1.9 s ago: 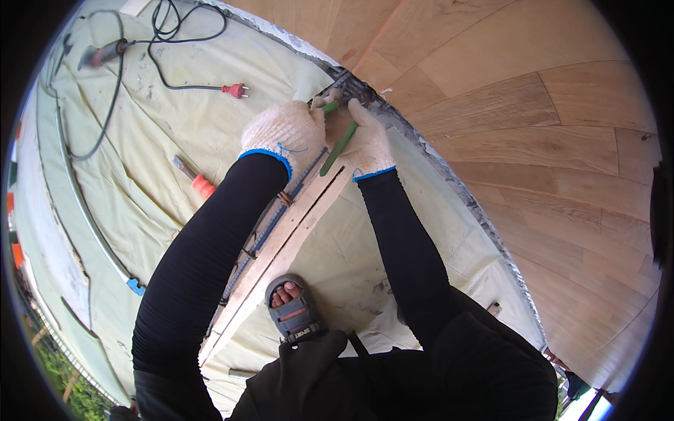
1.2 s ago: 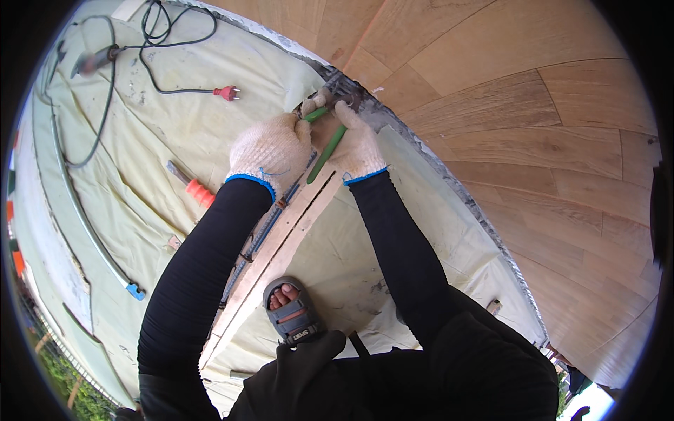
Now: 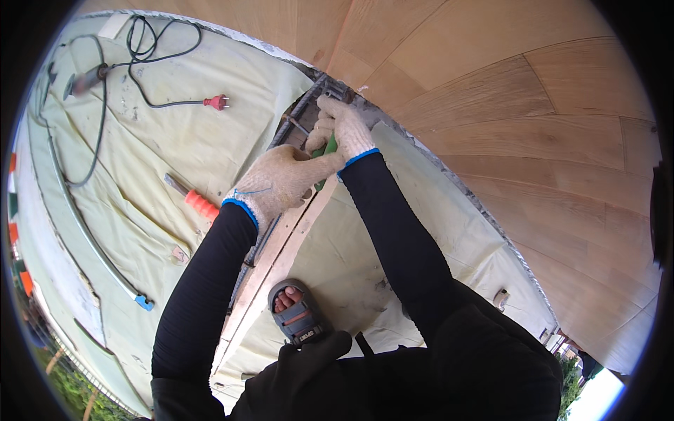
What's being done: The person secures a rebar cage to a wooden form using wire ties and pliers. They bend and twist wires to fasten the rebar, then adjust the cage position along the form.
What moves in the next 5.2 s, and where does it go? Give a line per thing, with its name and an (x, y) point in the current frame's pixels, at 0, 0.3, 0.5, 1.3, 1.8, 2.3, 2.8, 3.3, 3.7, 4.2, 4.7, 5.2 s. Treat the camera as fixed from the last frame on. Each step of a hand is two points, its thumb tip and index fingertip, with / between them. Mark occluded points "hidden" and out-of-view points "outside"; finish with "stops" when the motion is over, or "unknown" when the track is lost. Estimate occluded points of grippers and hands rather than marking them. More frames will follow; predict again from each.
green-handled pliers: (331, 145) (325, 139) (334, 138) (327, 156) (368, 191) (418, 197) (405, 220) stops
thin wire strand: hidden hidden hidden hidden hidden hidden (249, 409) (286, 396) (294, 417) outside hidden hidden
left hand: (337, 177)/(315, 184) (333, 180)/(331, 184) (332, 162)/(343, 168) (334, 186)/(308, 177) (369, 232)/(338, 213) (393, 269)/(381, 249) (288, 318)/(297, 305) (308, 386)/(312, 387) (320, 411)/(321, 408) outside (310, 401)/(312, 393) outside
right hand: (325, 96)/(325, 111) (327, 111)/(323, 116) (338, 101)/(334, 109) (317, 102)/(327, 117) (364, 181)/(357, 173) (427, 193)/(431, 184) (286, 248)/(273, 250) (286, 269)/(280, 274) (251, 285)/(242, 289) (263, 404)/(252, 413) (287, 341)/(275, 341) (275, 310)/(264, 302)

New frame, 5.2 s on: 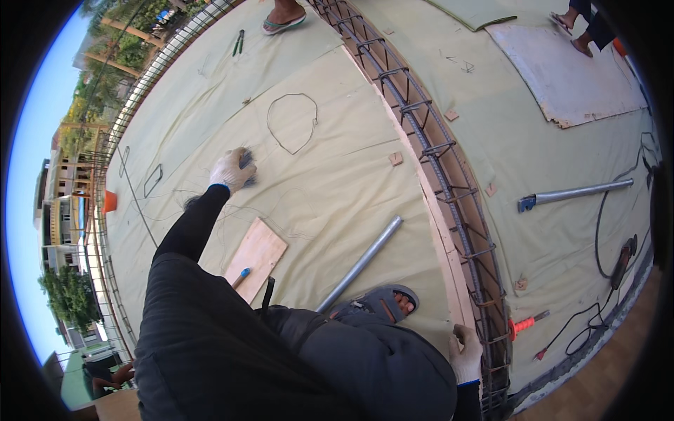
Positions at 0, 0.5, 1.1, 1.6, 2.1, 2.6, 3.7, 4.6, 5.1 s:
long bent tie wire: (292, 123) (316, 128) (458, 314) (487, 302) (509, 336) (484, 351) (495, 396) (458, 380) (458, 380)
left hand: (252, 169)/(242, 154) (267, 111)/(276, 118) (493, 181)/(502, 193) (506, 177)/(507, 190) (546, 207)/(545, 224) (560, 304)/(552, 309) (490, 400)/(485, 389) (496, 392)/(490, 388) (492, 389)/(486, 386)
right hand: (453, 337)/(459, 327) (470, 356)/(477, 347) (486, 345)/(502, 337) (448, 367)/(436, 369) (443, 402)/(431, 401) (431, 394)/(428, 389) (494, 403)/(496, 395) (481, 403)/(482, 406) (487, 400)/(486, 400)

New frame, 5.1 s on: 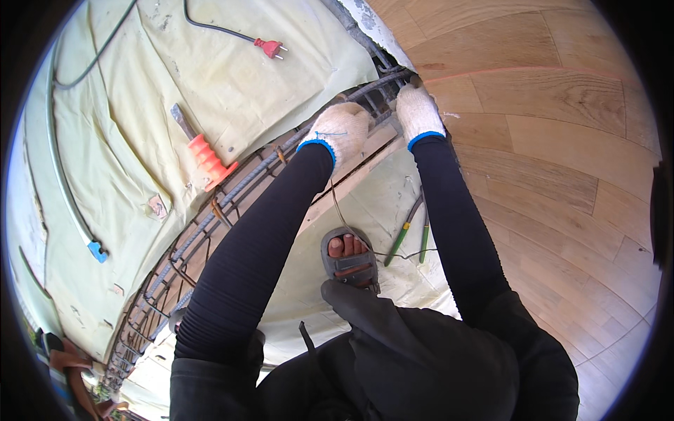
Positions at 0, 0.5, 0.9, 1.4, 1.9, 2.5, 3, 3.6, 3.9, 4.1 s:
long bent tie wire: (341, 219) (336, 209) (321, 215) (320, 233) (323, 235) (343, 202) (354, 187) (374, 166) (293, 220) (309, 238)
left hand: (362, 121)/(362, 127) (365, 130)/(361, 125) (355, 102)/(352, 103) (360, 101)/(355, 105) (381, 93)/(372, 97) (395, 74)/(394, 75) (384, 67)/(387, 67) (374, 88)/(381, 80) (354, 108)/(361, 106) (370, 119)/(363, 117)
right hand: (398, 101)/(400, 98) (401, 74)/(395, 70) (398, 72)/(393, 70) (411, 85)/(408, 81) (410, 83)/(405, 80) (413, 93)/(412, 91) (400, 100)/(395, 90) (398, 108)/(404, 87) (407, 108)/(406, 96) (407, 98)/(405, 93)

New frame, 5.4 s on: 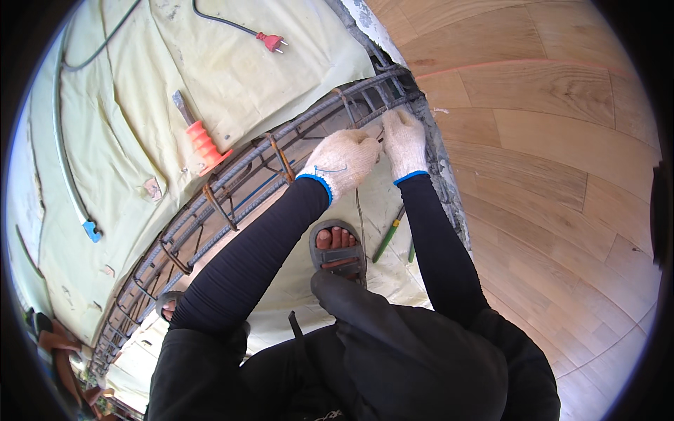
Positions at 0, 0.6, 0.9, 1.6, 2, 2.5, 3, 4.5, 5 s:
long bent tie wire: (358, 200) (417, 198) (392, 173) (323, 159) stops
long steel rebar cage: (216, 210) (216, 210) (216, 210) (216, 210) (154, 274) (147, 283) (155, 274) (195, 227) (198, 225)
left hand: (374, 142)/(367, 156) (360, 145)/(353, 146) (345, 186)/(334, 167) (202, 277)/(197, 267) (169, 280)/(168, 268) (142, 295)/(138, 291) (155, 288)/(153, 282) (161, 290)/(161, 284) (159, 291)/(160, 284)
right hand: (385, 110)/(382, 119) (395, 103)/(393, 115) (388, 108)/(387, 117) (290, 179)/(265, 174) (263, 189)/(260, 183) (278, 180)/(269, 175) (271, 179)/(273, 169) (241, 205)/(257, 197) (245, 205)/(258, 201)

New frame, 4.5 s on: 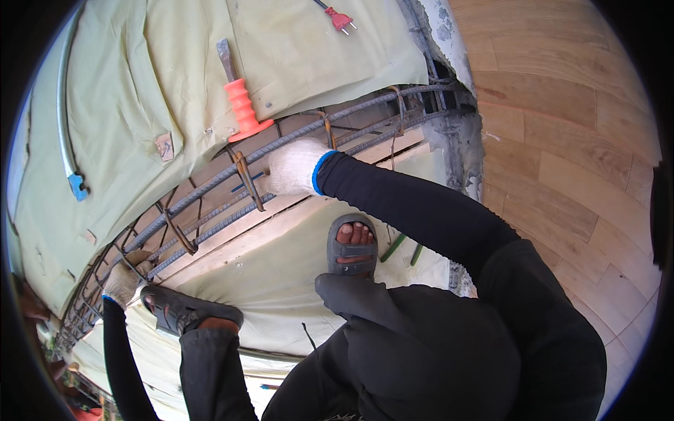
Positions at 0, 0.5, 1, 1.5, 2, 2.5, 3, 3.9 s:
left hand: (146, 266)/(145, 258) (143, 267)/(145, 259) (143, 267)/(144, 257) (148, 266)/(148, 255) (145, 258)/(148, 251) (161, 241)/(162, 235) (168, 231)/(170, 224) (167, 244)/(164, 233)
right hand: (263, 183)/(279, 178) (269, 185)/(281, 183) (269, 183)/(277, 182) (278, 179)/(287, 179) (269, 178)/(277, 176) (285, 166)/(286, 165) (272, 163)/(275, 161) (271, 169)/(287, 161)

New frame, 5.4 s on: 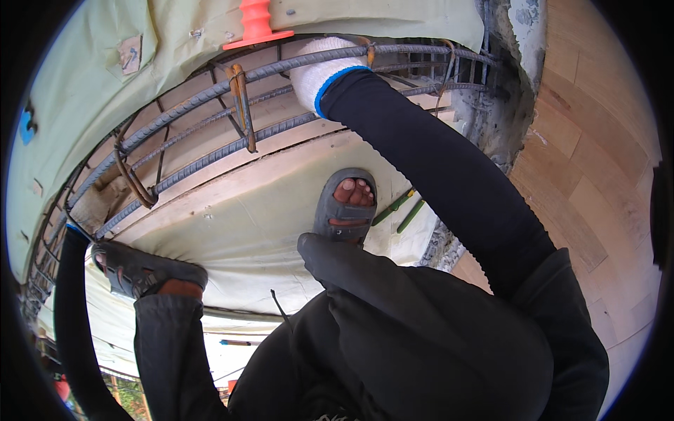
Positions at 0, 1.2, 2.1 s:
long steel rebar cage: (195, 126) (186, 121) (179, 120)
left hand: (122, 180)/(125, 171) (123, 170)/(129, 162) (117, 167)/(121, 162)
right hand: (305, 77)/(310, 77) (308, 86)/(307, 82) (279, 138)/(276, 119)

